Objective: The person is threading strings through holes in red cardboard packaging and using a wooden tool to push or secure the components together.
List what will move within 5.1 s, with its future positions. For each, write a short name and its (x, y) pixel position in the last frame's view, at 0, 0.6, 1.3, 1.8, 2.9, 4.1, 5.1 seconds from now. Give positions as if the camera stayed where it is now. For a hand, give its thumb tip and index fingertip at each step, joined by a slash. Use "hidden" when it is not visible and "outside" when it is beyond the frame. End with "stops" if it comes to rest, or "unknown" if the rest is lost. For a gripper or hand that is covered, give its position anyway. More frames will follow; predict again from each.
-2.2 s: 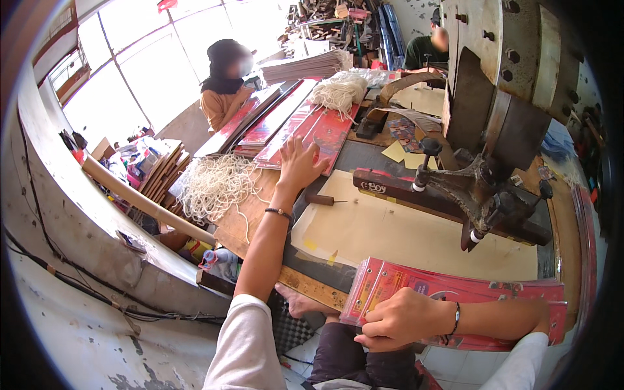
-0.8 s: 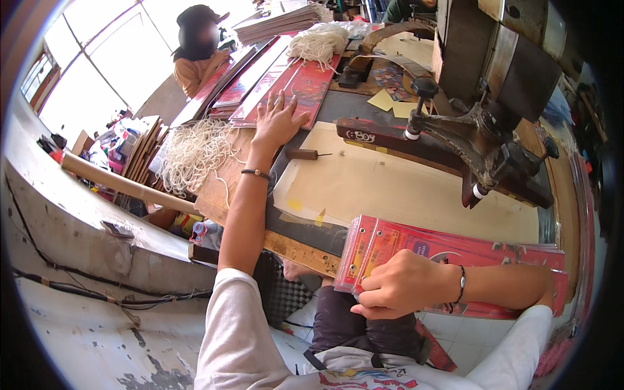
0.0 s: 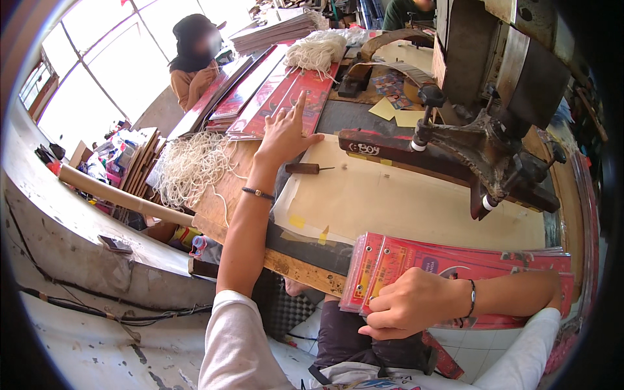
left hand: (323, 137)/(299, 100) (319, 128)/(302, 103) (313, 126)/(292, 102) (321, 134)/(305, 105) (327, 136)/(311, 107) (314, 134)/(303, 122) (307, 141)/(307, 125)
right hand: (367, 329)/(394, 318) (366, 329)/(393, 318) (366, 327)/(393, 316) (366, 328)/(393, 317) (364, 328)/(386, 316) (354, 325)/(350, 310) (343, 320)/(326, 288)

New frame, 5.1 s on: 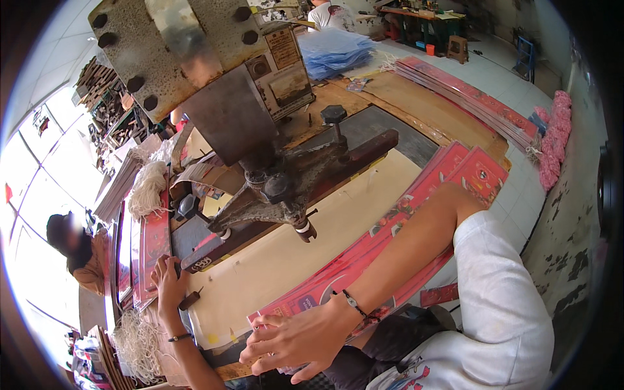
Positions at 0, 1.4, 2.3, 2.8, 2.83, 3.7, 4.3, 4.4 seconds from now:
white string: hidden hidden hidden (219, 363) (227, 362) (281, 378) (311, 356) (307, 349)
left hand: (185, 271)/(175, 261) (178, 266)/(170, 256) (173, 365)/(160, 361) (268, 374)/(264, 369) (284, 376)/(280, 371) outside (336, 370)/(331, 367) (337, 364)/(334, 362)
right hand: (297, 378)/(258, 370) (305, 369)/(271, 361) (294, 361)/(282, 351) (294, 373)/(260, 364) (299, 375)/(263, 369) (297, 365)/(287, 367) (288, 359)/(277, 362) (280, 355)/(265, 354)

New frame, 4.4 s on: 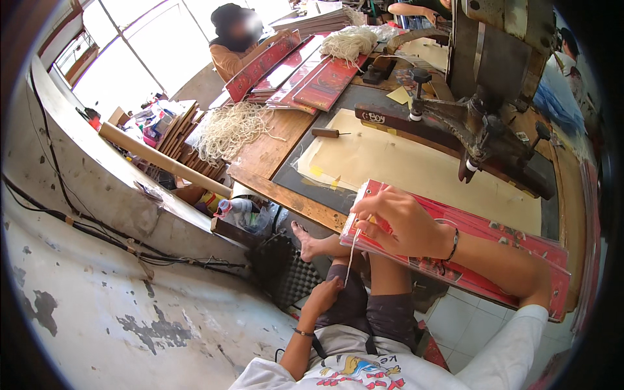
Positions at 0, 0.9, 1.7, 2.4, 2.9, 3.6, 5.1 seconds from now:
white string: (352, 252) (345, 269) (354, 228) (376, 239) (383, 240) (372, 254) (371, 284)
red packaging card with eyelets: (466, 236) (466, 236) (466, 236) (466, 236) (466, 236) (452, 266) (468, 284)
left hand: (338, 287)/(338, 285) (360, 277)/(351, 261) (344, 314)/(352, 291) (372, 270)/(357, 228) (376, 262)/(356, 231) (364, 260)/(356, 264) (391, 295)/(376, 275)
right hand: (363, 226)/(359, 214) (360, 252)/(349, 251) (387, 173)/(382, 172) (376, 190)/(370, 189) (373, 194)/(365, 193) (365, 202)/(358, 198) (388, 247)/(385, 242)

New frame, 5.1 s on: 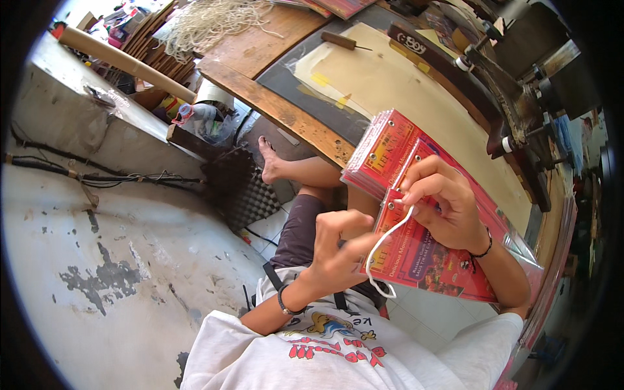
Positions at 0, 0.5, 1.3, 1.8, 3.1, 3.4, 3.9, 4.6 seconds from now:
wooden-handled awl: (341, 41) (341, 41) (341, 41) (341, 41) (348, 29) (422, 148) (446, 210) (433, 235)
white string: (378, 244) (371, 243) (440, 258) hidden (401, 202) (391, 214) (384, 230) (382, 231)
red packaging card with eyelets: (458, 261) (456, 255) (446, 261) (438, 258) (457, 256) (452, 247) (447, 254) (444, 253)
left hand: (388, 256)/(384, 233) (378, 229)/(382, 210) (361, 220)/(365, 218) (406, 270)/(395, 239) (391, 209)/(389, 232) (388, 222)/(403, 228) (388, 236)/(393, 232) (389, 241)/(385, 240)
right hand: (407, 201)/(408, 196) (404, 203)/(400, 195) (430, 224)/(436, 216) (411, 243)/(403, 229) (363, 46)/(361, 31) (434, 161)/(426, 130) (417, 226)/(417, 209) (400, 239)/(401, 226)

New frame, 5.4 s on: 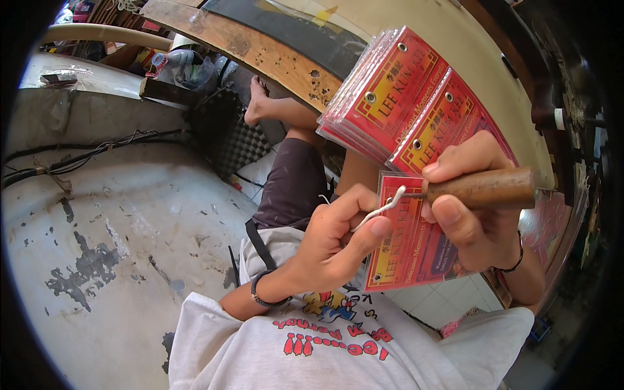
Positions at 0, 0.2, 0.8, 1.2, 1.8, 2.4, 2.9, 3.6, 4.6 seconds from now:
wooden-handled awl: (473, 190) (465, 194) (436, 237) (440, 180) (447, 215) (459, 211) (452, 179) (450, 164) (487, 155)
white string: (380, 210) (359, 199) (350, 185) (347, 187) (350, 189) (357, 194) (358, 192) (372, 185) (380, 167)
red packaging card with eyelets: (453, 239) (459, 236) (495, 226) (504, 228) (489, 230) (475, 228) (474, 230) (472, 234) (480, 233)
left hand: (382, 218)/(384, 218) (378, 212)/(386, 197) (384, 214)/(389, 189) (383, 214)/(384, 189) (382, 218)/(381, 187) (384, 225)/(382, 195) (387, 221)/(385, 186) (386, 213)/(388, 187) (385, 185)/(398, 180)
right hand: (430, 219)/(432, 179) (422, 218)/(421, 192) (386, 240)/(397, 210) (393, 215)/(402, 182) (398, 224)/(405, 197) (410, 235)/(419, 200) (417, 210)/(414, 184) (415, 186)/(421, 151) (453, 177)/(449, 147)

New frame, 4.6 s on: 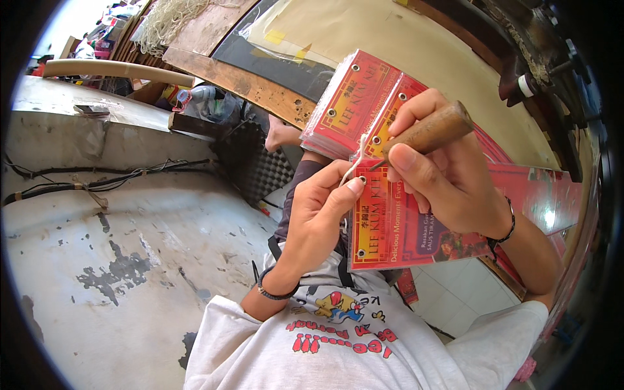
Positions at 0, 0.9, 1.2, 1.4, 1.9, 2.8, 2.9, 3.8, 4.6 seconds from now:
wooden-handled awl: (425, 136) (421, 152) (424, 163) (416, 187) (386, 236) (369, 170) (358, 162) (423, 99) (416, 97)
white string: (353, 168) (346, 173) (354, 189) (356, 193) (357, 199) (340, 187) (337, 184) (351, 187) (340, 202)
left hand: (356, 181)/(373, 178) (354, 189)/(380, 177) (358, 199)/(381, 182) (364, 199)/(384, 187) (369, 209)/(366, 182) (357, 199)/(351, 183) (355, 198)/(349, 182) (350, 190)/(346, 174) (342, 190)/(346, 162)
right hand: (395, 160)/(396, 138) (393, 178)/(393, 172) (393, 188)/(394, 180) (379, 208)/(385, 178) (368, 220)/(343, 200) (352, 206)/(343, 157) (352, 195)/(342, 153) (432, 94)/(393, 87) (424, 89)/(389, 84)

